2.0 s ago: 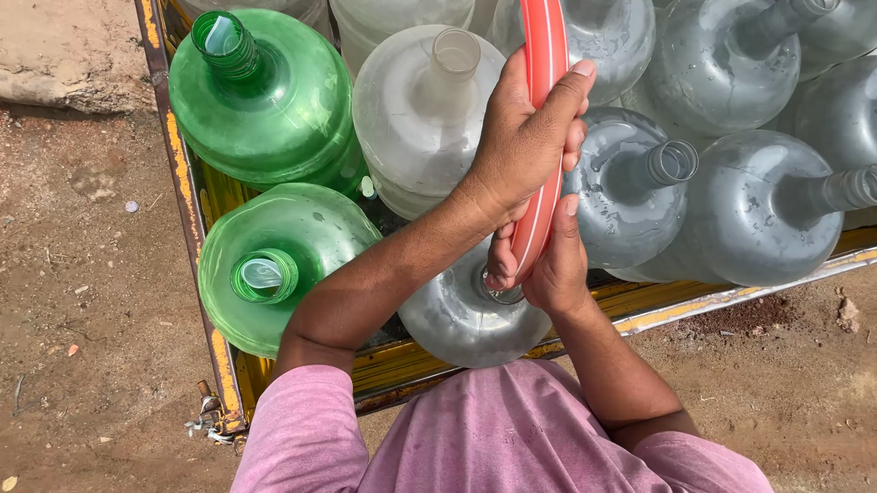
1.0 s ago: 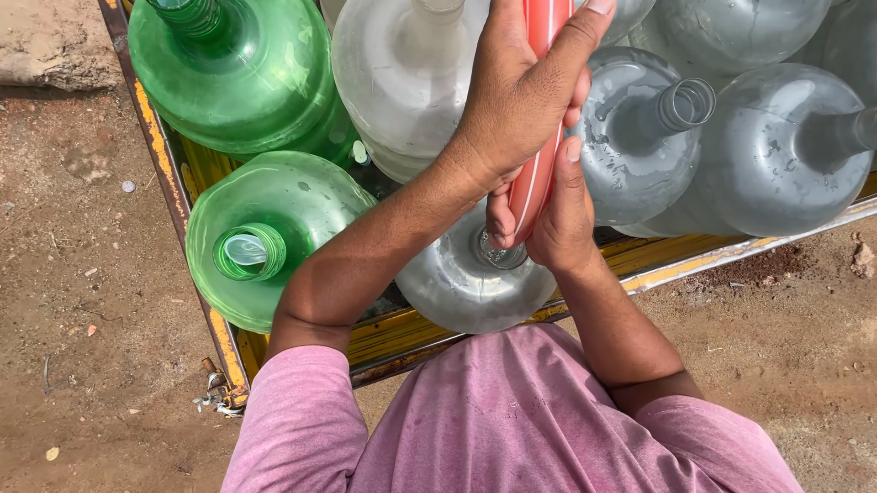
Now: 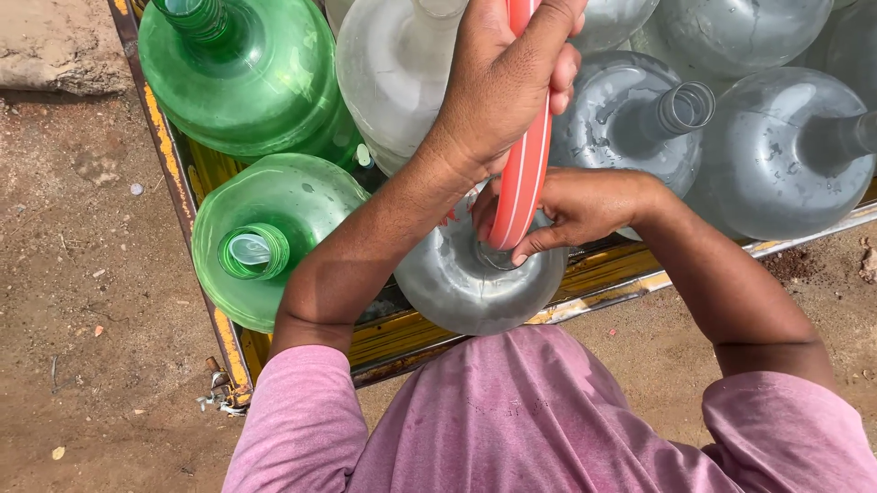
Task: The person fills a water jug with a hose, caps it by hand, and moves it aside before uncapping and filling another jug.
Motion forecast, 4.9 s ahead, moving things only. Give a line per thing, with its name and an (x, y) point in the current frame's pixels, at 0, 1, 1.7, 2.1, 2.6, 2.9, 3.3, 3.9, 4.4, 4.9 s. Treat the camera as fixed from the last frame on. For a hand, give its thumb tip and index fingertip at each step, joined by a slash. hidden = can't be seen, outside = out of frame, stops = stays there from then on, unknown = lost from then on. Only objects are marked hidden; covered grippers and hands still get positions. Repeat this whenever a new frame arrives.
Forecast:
orange hose with white stripes: (532, 130) (540, 141) (544, 141) (541, 137) (543, 142) (546, 134) (546, 126) stops
left hand: outside/(569, 0) outside/(585, 43) (592, 1)/(587, 20) outside/(584, 39) (592, 12)/(587, 37) (596, 14)/outside (596, 14)/outside stops
right hand: (514, 268)/(484, 237) (625, 149)/(488, 185) (619, 138)/(513, 207) (621, 112)/(505, 169) (608, 153)/(500, 191) (603, 158)/(501, 192) (611, 172)/(501, 187) (600, 164)/(502, 184) stops

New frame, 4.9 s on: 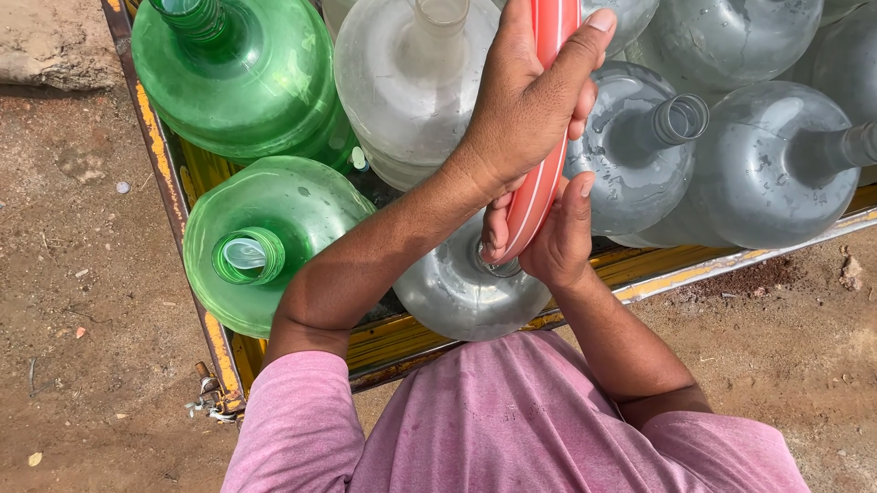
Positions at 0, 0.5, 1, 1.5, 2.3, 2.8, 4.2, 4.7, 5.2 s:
orange hose with white stripes: (554, 134) (551, 146) (556, 144) (559, 148) (561, 140) (557, 133) (553, 167) (562, 168) (568, 152)
left hand: (604, 23)/outside (605, 28)/(592, 16) (619, 16)/(594, 29) (622, 37)/(605, 42) (628, 51)/(592, 13) (626, 56)/(568, 25) (524, 400)/(528, 387) (511, 307)/(507, 301) (627, 13)/(600, 50)
right hand: (603, 180)/(506, 195) (600, 173)/(504, 199) (614, 137)/(512, 194) (614, 148)/(510, 194) (603, 158)/(509, 186) (588, 162)/(506, 194) (589, 168)/(521, 193) (603, 172)/(528, 197) (626, 149)/(526, 194)

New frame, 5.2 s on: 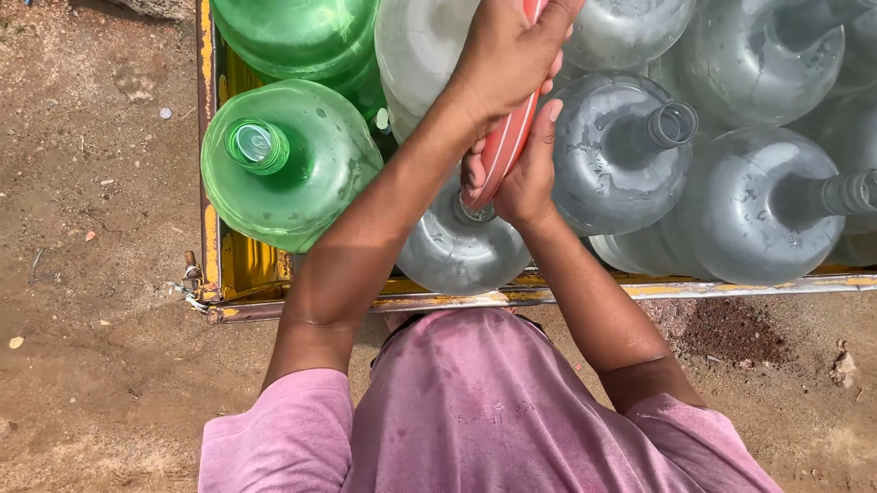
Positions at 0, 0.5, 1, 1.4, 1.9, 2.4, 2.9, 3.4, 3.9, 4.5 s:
orange hose with white stripes: (521, 107) (528, 105) (534, 88) (538, 95) (538, 89) (533, 78) (536, 76) stops
left hand: outside/(561, 22) outside/(580, 7) (579, 52)/(550, 13) (579, 58)/outside (580, 61)/(537, 4) (587, 61)/(553, 22) (576, 56)/outside (570, 56)/outside (570, 59)/(536, 6) (574, 64)/(542, 15)
right hand: (567, 109)/(480, 141) (577, 103)/(478, 140) (572, 131)/(481, 145) (567, 146)/(500, 125) (560, 146)/(497, 121) (553, 149)/(485, 133) (557, 152)/(507, 114) (556, 163)/(484, 146) (550, 142)/(501, 115) (559, 152)/(486, 149)

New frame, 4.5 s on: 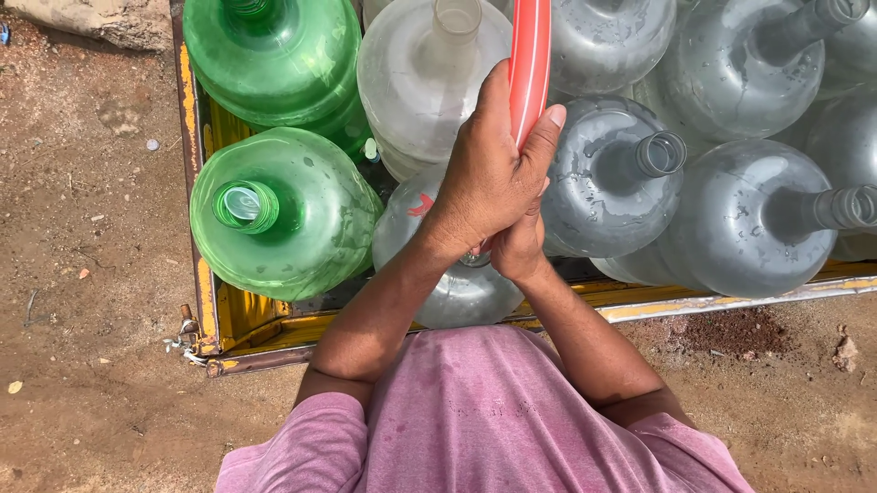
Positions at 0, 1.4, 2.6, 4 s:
orange hose with white stripes: (526, 116) (526, 122) (517, 147) (525, 114)
left hand: (560, 113)/(526, 60) (560, 111)/(526, 56) (566, 67)/(545, 56) (557, 108)/(520, 50)
right hand: (550, 188)/(476, 183) (549, 190)/(476, 183) (584, 144)/(486, 123) (562, 183)/(483, 170)

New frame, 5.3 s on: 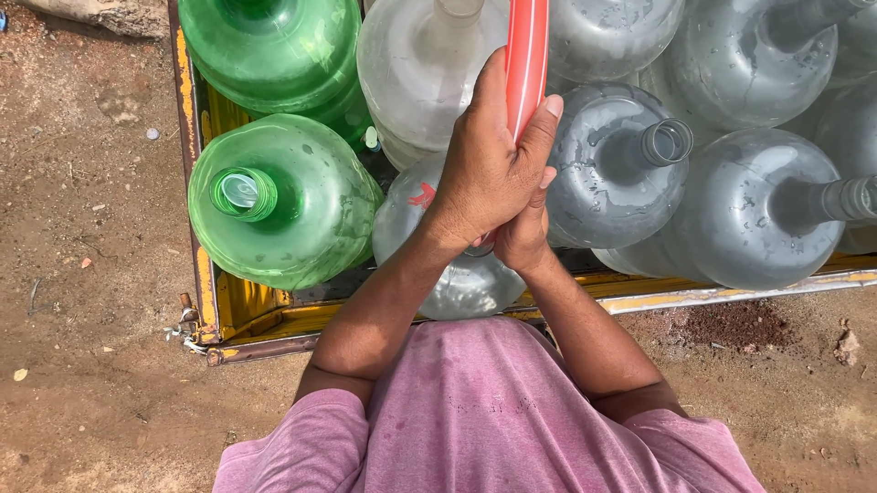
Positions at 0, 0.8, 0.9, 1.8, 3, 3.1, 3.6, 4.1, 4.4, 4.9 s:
orange hose with white stripes: (522, 110) (519, 134) (521, 130) (524, 130) stops
right hand: (558, 179)/(478, 172) (558, 182)/(475, 171) (559, 180)/(473, 173) (561, 183)/(480, 165) (561, 183)/(483, 168) (563, 185)/(482, 172) (562, 187)/(480, 178) (563, 186)/(480, 178) (561, 187)/(482, 173) (579, 161)/(505, 124)

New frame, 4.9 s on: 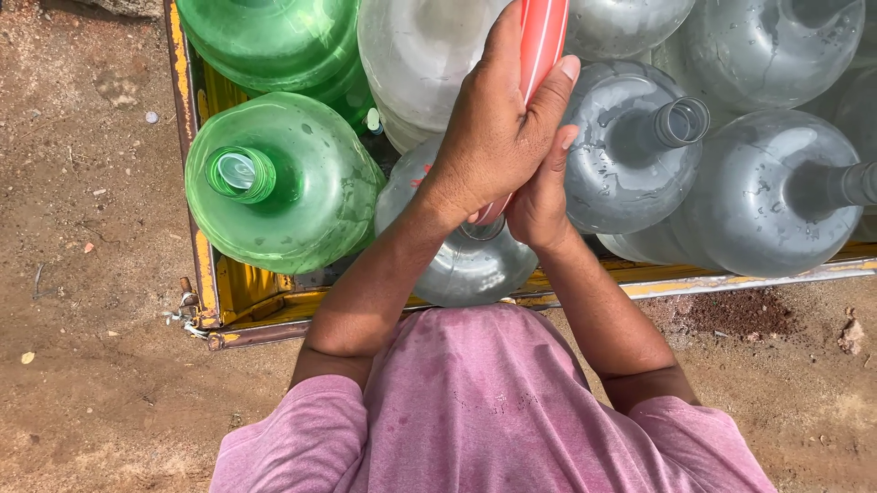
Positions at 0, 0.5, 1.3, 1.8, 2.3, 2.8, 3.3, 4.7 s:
left hand: (571, 68)/outside (584, 50)/(553, 7) (590, 25)/(568, 12) (594, 18)/(570, 2) (592, 18)/(570, 2) (595, 18)/(574, 14) (593, 19)/(571, 14) (591, 18)/(574, 22)
right hand: (586, 132)/(508, 94) (597, 122)/(491, 101) (612, 104)/(476, 116) (614, 97)/(478, 115) (613, 95)/(478, 115) (616, 92)/(477, 113) (616, 91)/(479, 112) (608, 97)/(477, 132)

